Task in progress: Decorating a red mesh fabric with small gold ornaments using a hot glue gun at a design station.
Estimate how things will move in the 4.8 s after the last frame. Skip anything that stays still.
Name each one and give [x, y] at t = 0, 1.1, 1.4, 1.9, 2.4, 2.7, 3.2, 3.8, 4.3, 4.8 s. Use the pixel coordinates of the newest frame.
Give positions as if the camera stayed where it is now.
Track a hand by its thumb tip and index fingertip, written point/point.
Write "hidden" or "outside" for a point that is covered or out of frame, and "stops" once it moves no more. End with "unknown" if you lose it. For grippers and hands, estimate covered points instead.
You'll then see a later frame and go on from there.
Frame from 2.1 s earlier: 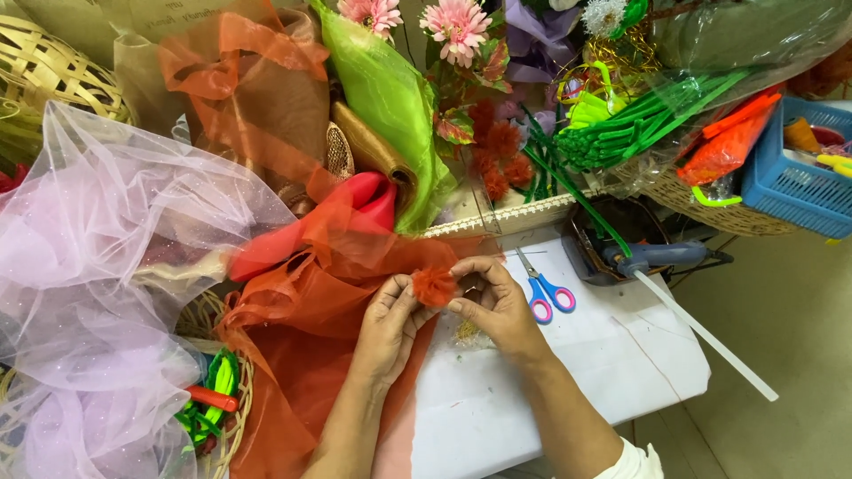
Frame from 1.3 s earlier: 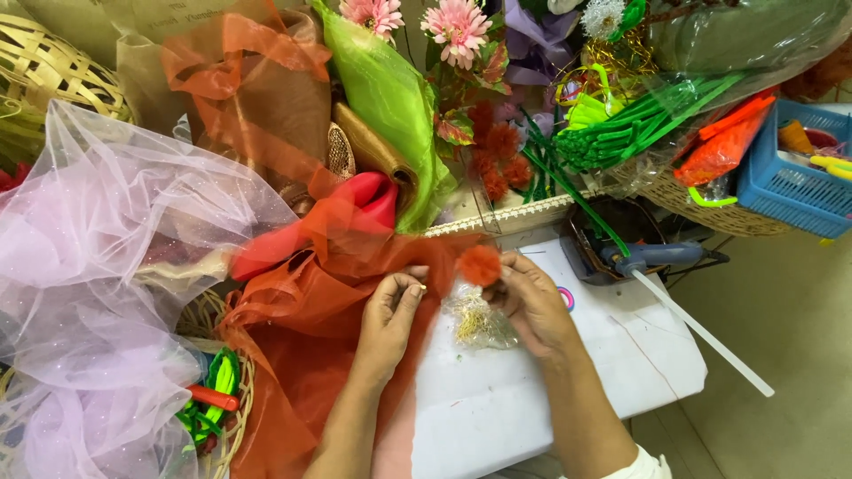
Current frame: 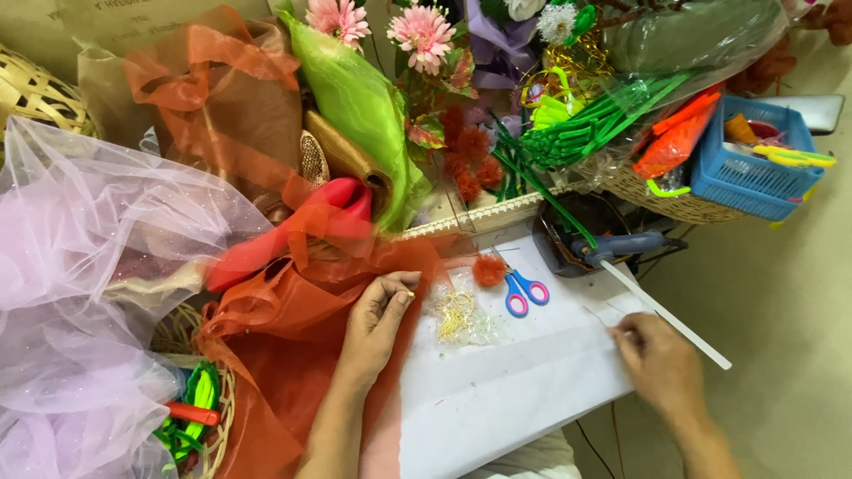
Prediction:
blue-grey hot glue gun: [615, 246] [598, 249] [597, 248] [596, 247] [682, 254] [766, 325] [677, 298] [579, 258] [563, 261] [569, 269]
right hand: [613, 332]/[620, 329] [590, 230]/[559, 227] [661, 268]/[610, 238] [627, 258]/[612, 238] [675, 287]/[678, 288] [747, 347]/[745, 333] [654, 337]/[645, 308] [590, 304]/[577, 289] [581, 322]/[566, 290] [569, 324]/[568, 301]

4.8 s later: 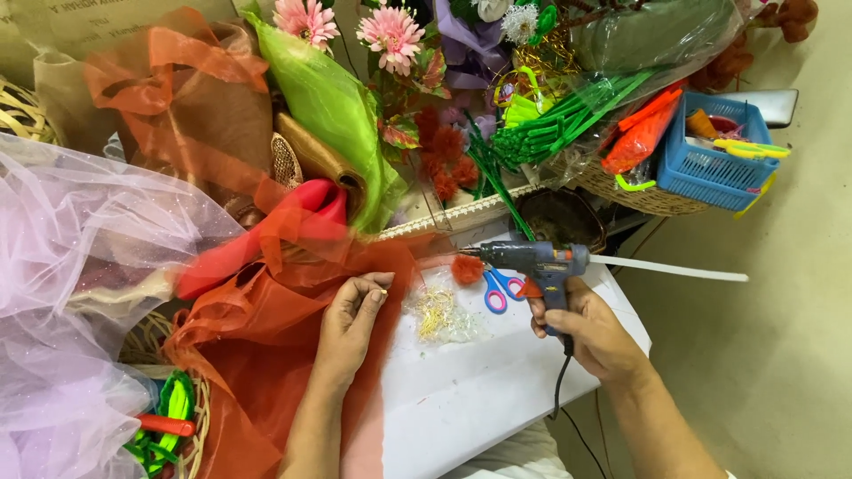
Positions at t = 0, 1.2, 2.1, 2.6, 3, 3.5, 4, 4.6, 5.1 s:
blue-grey hot glue gun: [543, 263] [534, 300] [548, 304] [551, 304] [558, 305] [560, 295] [591, 240] stops
small gold ornament piece: [385, 293] hidden [376, 277] [377, 279] [377, 279] [377, 278] [380, 279] [387, 285] [396, 285]
left hand: [377, 291]/[383, 296] [603, 367]/[599, 354] [364, 281]/[371, 281] [365, 283]/[372, 283] [365, 282]/[372, 283] [365, 283]/[371, 284] [370, 282]/[379, 277] [377, 283]/[384, 281] [388, 285]/[393, 286]
right hand: [545, 317]/[544, 295] [502, 368]/[528, 351] [557, 335]/[522, 343] [557, 338]/[528, 345] [566, 339]/[540, 348] [555, 329]/[528, 325] [590, 266]/[594, 237] [605, 264]/[601, 229] [605, 249]/[603, 220]

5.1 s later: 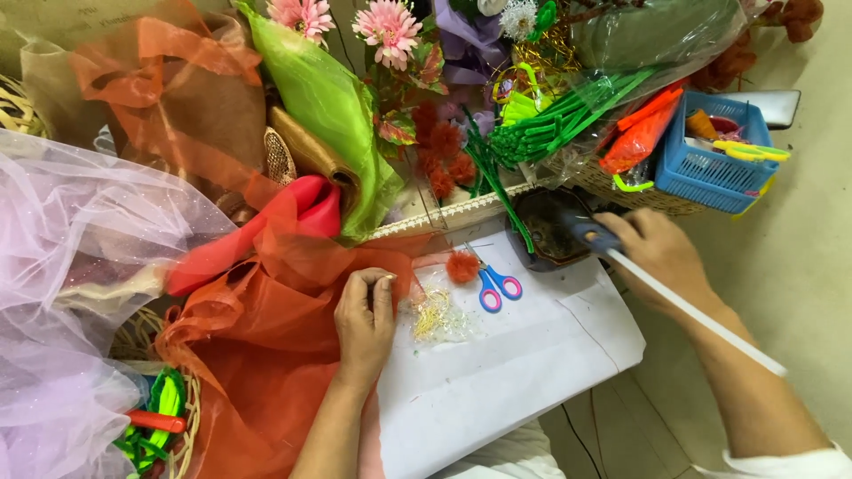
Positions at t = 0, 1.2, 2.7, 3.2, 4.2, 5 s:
blue-grey hot glue gun: [591, 233] [564, 249] stops
small gold ornament piece: [391, 282] [455, 326] [535, 287] stops
left hand: [383, 282]/[388, 282] [449, 323]/[452, 334] [421, 329]/[428, 317] [414, 326]/[414, 303] [413, 325]/[406, 298] [420, 319]/[387, 288]
right hand: [602, 248]/[601, 219] [535, 336]/[535, 331] [541, 288]/[543, 288] [545, 294]/[545, 286] [522, 316]/[521, 307] [469, 310]/[476, 296]

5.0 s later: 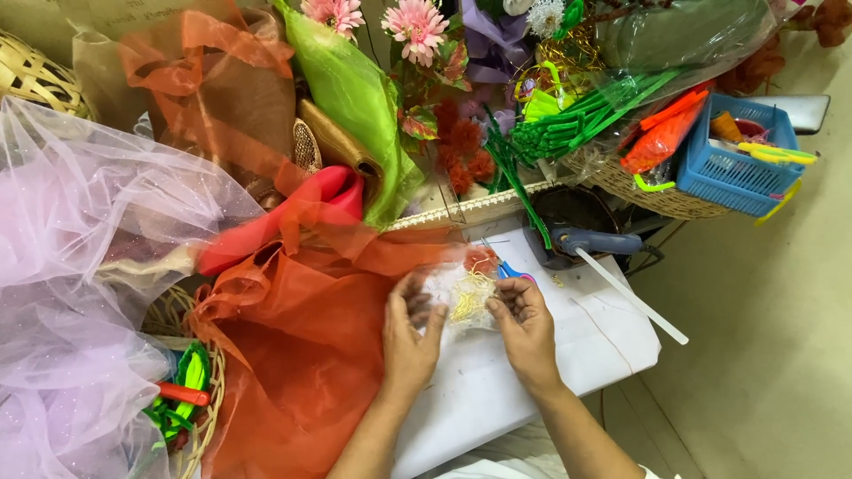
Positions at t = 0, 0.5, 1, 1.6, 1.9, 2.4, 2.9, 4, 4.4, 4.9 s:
clear bag of gold ornaments: [467, 295] [464, 313] [473, 313] [389, 330] [188, 366] [181, 355] stops
left hand: [442, 306]/[410, 274] [444, 314]/[448, 290] [445, 311]/[460, 301] [340, 337]/[366, 308] [125, 362]/[157, 343] [139, 333]/[122, 314] [198, 329]/[177, 298] [414, 331]/[418, 302] [351, 287]/[360, 269] [332, 282]/[344, 273]
right hand: [490, 300]/[498, 286] [485, 306]/[484, 294] [486, 302]/[488, 291] [514, 326]/[490, 303] [505, 321]/[483, 307] [502, 319]/[481, 308] [465, 309]/[466, 292] [420, 349]/[412, 343] [474, 293]/[478, 279] [477, 268]/[474, 250]

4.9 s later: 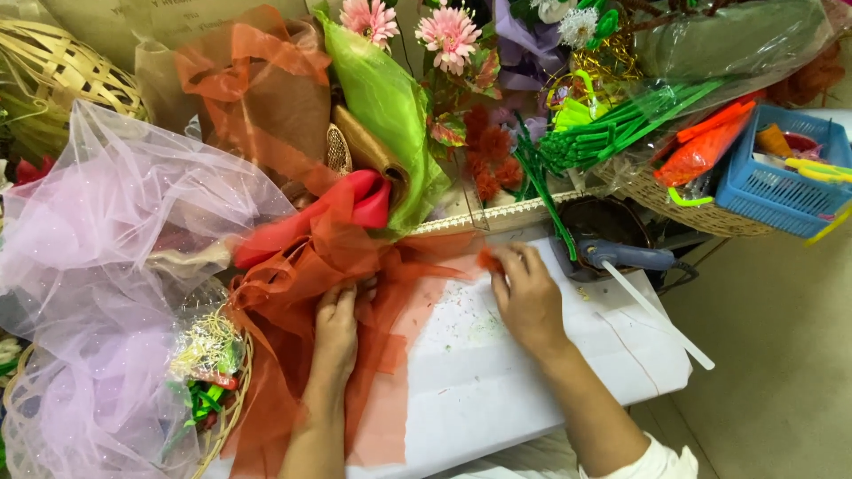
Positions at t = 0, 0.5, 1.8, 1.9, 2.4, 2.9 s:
red mesh pom-pom flower: [490, 259] [480, 153] stops
blue and pink scissors: [525, 292] [525, 292] [537, 316] [537, 319] [541, 404] [541, 404]
left hand: [352, 280]/[364, 271] [353, 283]/[367, 276] [359, 283]/[374, 275] [359, 283]/[374, 275] [359, 284]/[377, 278] [379, 294]/[392, 285]
right hand: [494, 273]/[492, 255] [504, 223]/[505, 219] [497, 256]/[505, 252] [494, 255]/[504, 253] [550, 297]/[538, 275] [537, 269]/[523, 266]

